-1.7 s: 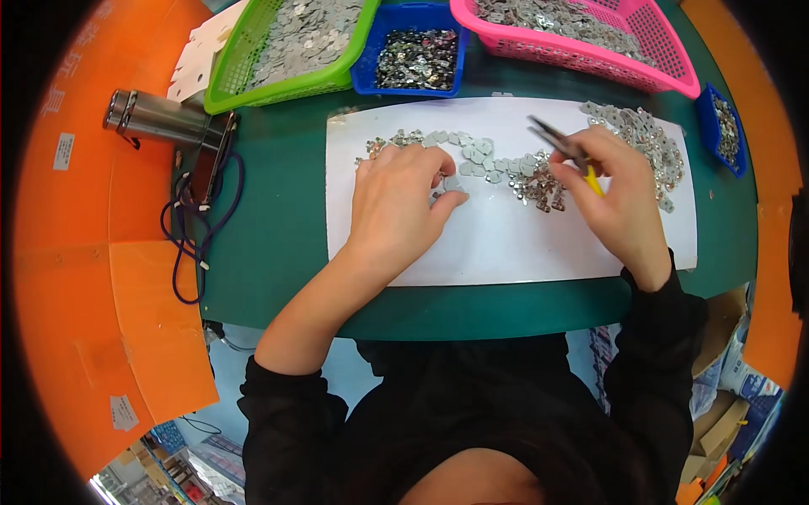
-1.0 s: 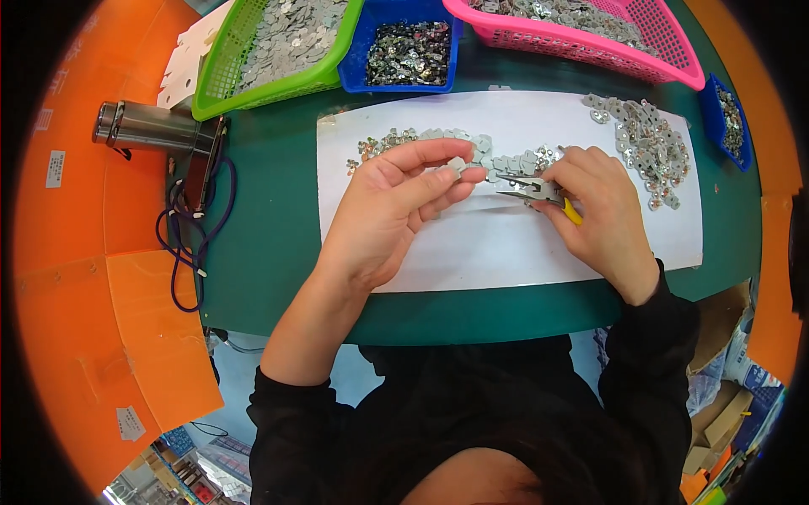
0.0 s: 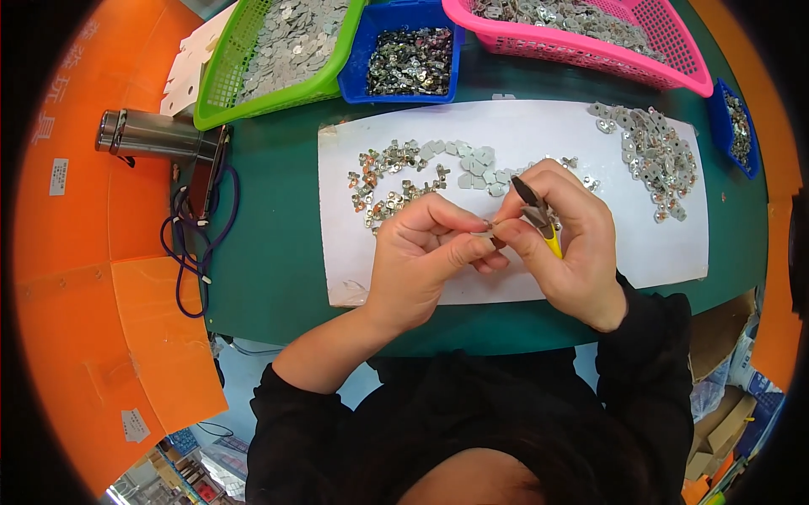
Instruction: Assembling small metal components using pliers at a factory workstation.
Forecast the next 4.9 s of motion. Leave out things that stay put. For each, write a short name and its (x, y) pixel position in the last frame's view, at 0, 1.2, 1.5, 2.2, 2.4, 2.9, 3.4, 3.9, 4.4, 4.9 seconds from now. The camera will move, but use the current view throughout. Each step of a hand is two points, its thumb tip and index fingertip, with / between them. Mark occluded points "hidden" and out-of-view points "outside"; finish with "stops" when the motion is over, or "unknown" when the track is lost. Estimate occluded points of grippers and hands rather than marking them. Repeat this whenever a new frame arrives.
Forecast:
yellow-handled needle-nose pliers: (541, 220) (534, 226) (531, 243) (576, 209) (631, 226) (531, 276) (556, 225) (556, 239) (568, 244) (555, 251)
small gray plate: (485, 236) (493, 254) (497, 267) (481, 218) (470, 205) (473, 188) (514, 247) (510, 247) (512, 241) (515, 250)
small shiny metal clip: (490, 227) hidden hidden (502, 287) (502, 287) (503, 264) (504, 236) (503, 246) (500, 242) (506, 249)
small shiny metal clip: hidden hidden hidden (518, 201) (587, 237) hidden hidden hidden hidden hidden
left hand: (476, 243)/(475, 228) (500, 271)/(481, 188) (495, 269)/(493, 205) (487, 230)/(477, 186) (470, 209)/(471, 184) (475, 201)/(467, 167) (508, 262)/(502, 197) (496, 247)/(506, 223) (491, 240)/(503, 226) (493, 246)/(509, 233)
right hand: (499, 227)/(511, 218) (530, 235)/(526, 214) (519, 243)/(521, 228) (541, 205)/(538, 197) (595, 207)/(589, 202) (535, 281)/(525, 265) (529, 227)/(540, 218) (534, 242)/(538, 225) (537, 265)/(552, 227) (532, 267)/(544, 230)

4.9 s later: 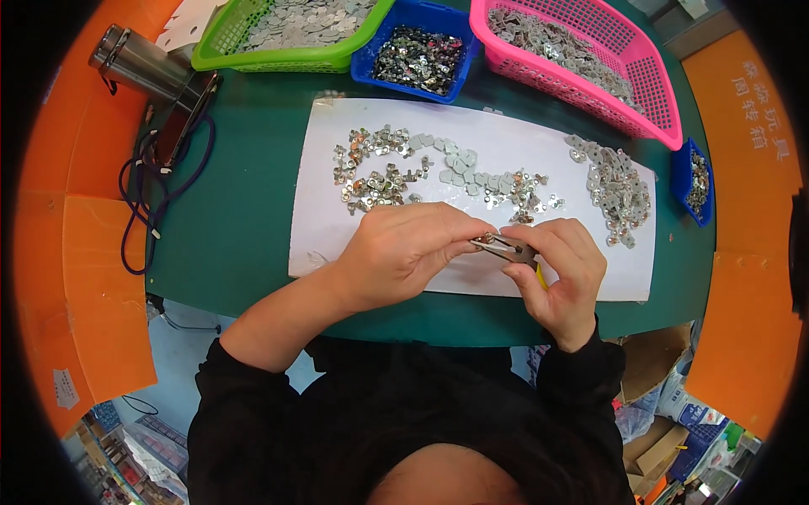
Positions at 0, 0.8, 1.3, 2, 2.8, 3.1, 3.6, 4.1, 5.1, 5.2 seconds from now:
yellow-handled needle-nose pliers: (520, 252) (505, 261) (511, 271) (499, 280) (524, 268) (526, 266) (525, 267) (525, 269) (470, 264) (457, 258)
small gray plate: (487, 245) (474, 240) (476, 248) (461, 258) (470, 256) (470, 257) (472, 260) (476, 263) (344, 122) (348, 124)
small shiny metal clip: (485, 239) (477, 242) (479, 251) (467, 261) (469, 261) (470, 262) (471, 263) (476, 266) hidden hidden
left hand: (466, 239)/(484, 228) (455, 233)/(459, 236) (458, 241)/(463, 236) (455, 246)/(449, 249) (454, 247)/(449, 254) (455, 251)/(451, 257) (456, 251)/(456, 258) (459, 254)/(459, 260) (320, 107)/(349, 128) (320, 106)/(350, 127)
right hand: (495, 265)/(513, 232) (506, 279)/(511, 275) (524, 267)/(510, 308) (508, 276)/(506, 318) (525, 283)/(539, 268) (528, 283)/(544, 269) (530, 283)/(546, 267) (528, 284)/(543, 267) (478, 262)/(475, 244) (472, 256)/(467, 238)

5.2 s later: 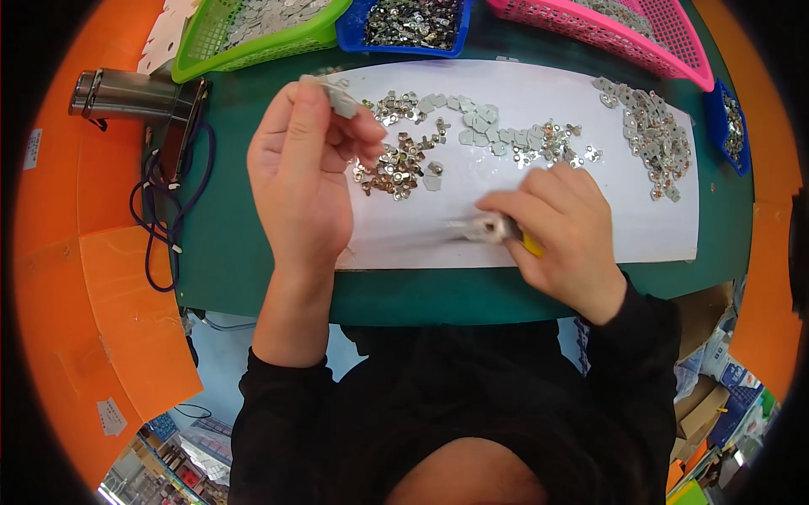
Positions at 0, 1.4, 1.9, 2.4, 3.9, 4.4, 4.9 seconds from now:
yellow-handled needle-nose pliers: (493, 229) (527, 199) (551, 230) (585, 195) (538, 220) (545, 213) (542, 211)
small gray plate: (340, 100) (359, 93) (417, 110) (502, 187) (483, 180) stops
small shiny metal clip: hidden (480, 228) (510, 231) (530, 197) (501, 200) stops
left hand: (304, 88)/(345, 103) (320, 75)/(367, 99) (379, 89)/(412, 116) (478, 165)/(493, 182) (468, 162)/(496, 181) stops
right hand: (509, 225)/(501, 206) (524, 205)/(512, 183) (527, 224)/(528, 219) (527, 189)/(538, 183) (549, 207)/(526, 190) stops

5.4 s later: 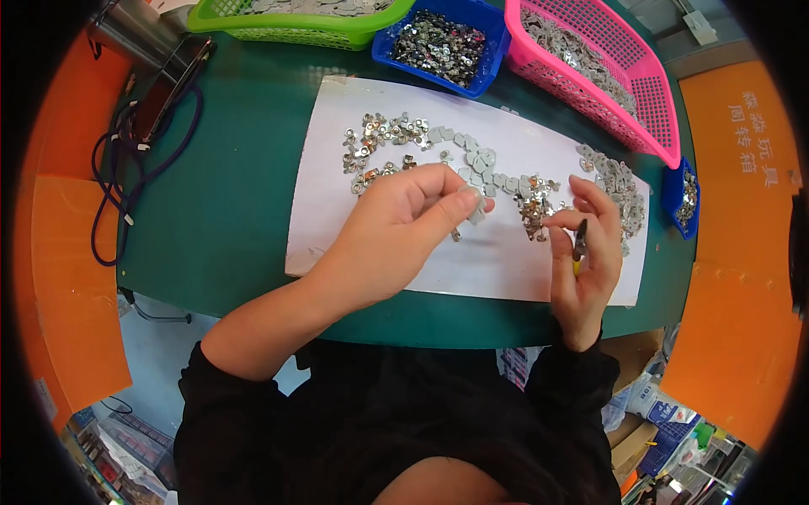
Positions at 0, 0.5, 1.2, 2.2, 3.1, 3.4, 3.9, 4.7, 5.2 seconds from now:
yellow-handled needle-nose pliers: (579, 246) (478, 238) (480, 245) (513, 225) (505, 226) (507, 225) (524, 243) (512, 267) (523, 274)
small gray plate: (477, 207) (431, 138) (435, 139) (465, 204) (469, 216) (470, 214) (475, 203) (484, 218) (480, 221)
small shiny metal clip: (455, 235) hidden hidden (477, 208) hidden hidden (487, 219) hidden hidden
left hand: (468, 196)/(470, 216) (418, 126)/(438, 145) (422, 127)/(436, 149) (462, 189)/(480, 212) (469, 197)/(480, 217) (468, 197)/(479, 218) (464, 186)/(481, 209) (470, 205)/(480, 224) (465, 203)/(491, 224)
right hand: (552, 229)/(552, 220) (475, 246)/(479, 230) (481, 250)/(481, 230) (497, 218)/(503, 206) (498, 225)/(501, 213) (497, 227)/(501, 213) (505, 221)/(511, 208) (499, 246)/(502, 218) (488, 245)/(498, 229)

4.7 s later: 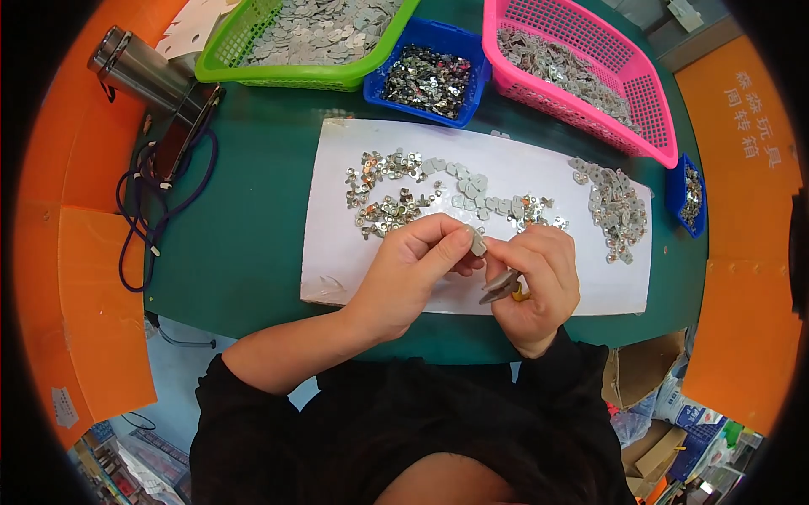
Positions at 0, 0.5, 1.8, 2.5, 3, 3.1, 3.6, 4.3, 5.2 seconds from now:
yellow-handled needle-nose pliers: (507, 285) (516, 291) (505, 284) (501, 259) (505, 255) (507, 255) (512, 272) (485, 289) (485, 273)
small gray plate: (477, 241) (474, 244) (469, 246) (445, 233) (454, 242) (456, 243) (454, 242) (445, 251) (446, 240)
small shiny metal clip: hidden hidden (476, 239) (457, 234) (462, 239) (464, 239) (463, 248) (455, 257) (456, 249)
left hand: (462, 231)/(474, 247) (458, 228)/(485, 246) (455, 235)/(475, 245) (440, 233)/(449, 222) (450, 241)/(463, 223) (452, 242)/(466, 224) (452, 244)/(453, 239) (446, 253)/(443, 254) (445, 244)/(442, 247)
right hand: (495, 266)/(492, 240) (484, 266)/(487, 251) (481, 268)/(490, 247) (483, 268)/(505, 230) (495, 266)/(518, 228) (499, 266)/(520, 229) (500, 285)/(511, 259) (492, 287)/(472, 328) (489, 284)/(482, 283)

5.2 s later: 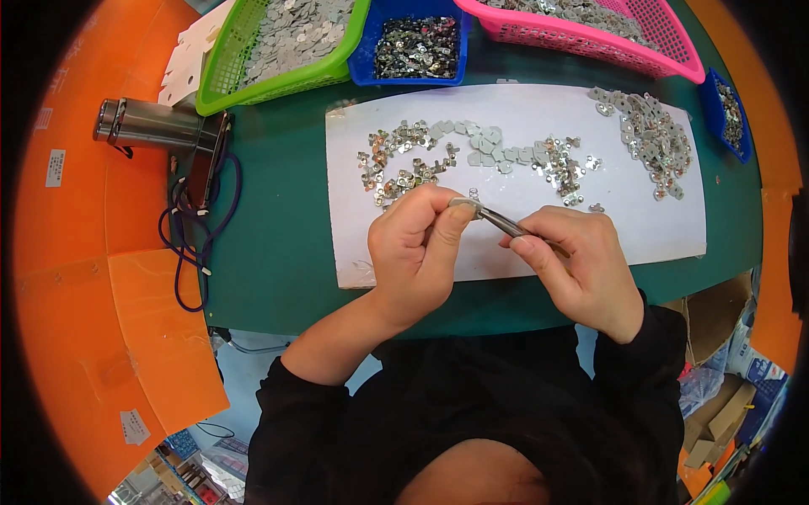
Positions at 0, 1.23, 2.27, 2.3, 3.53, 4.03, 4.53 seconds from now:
yellow-handled needle-nose pliers: (516, 231) (659, 180) (529, 247) (513, 246) (606, 184) (588, 168) (536, 198)
small gray plate: hidden hidden hidden hidden hidden (501, 175) (496, 229)
small shiny metal clip: hidden hidden hidden hidden (567, 185) (547, 178) (504, 223)
left hand: (462, 207)/(462, 211) (379, 149)/(414, 161) (376, 125)/(451, 111) (380, 126)/(456, 113) (492, 149)/(485, 131) (500, 188)/(501, 176) (474, 245)/(474, 235)
right hand: (520, 242)/(517, 242) (655, 183)/(664, 186) (536, 242)/(524, 227) (517, 240)/(499, 223) (569, 185)/(569, 181) (555, 179)/(551, 180) (517, 220)/(526, 214)

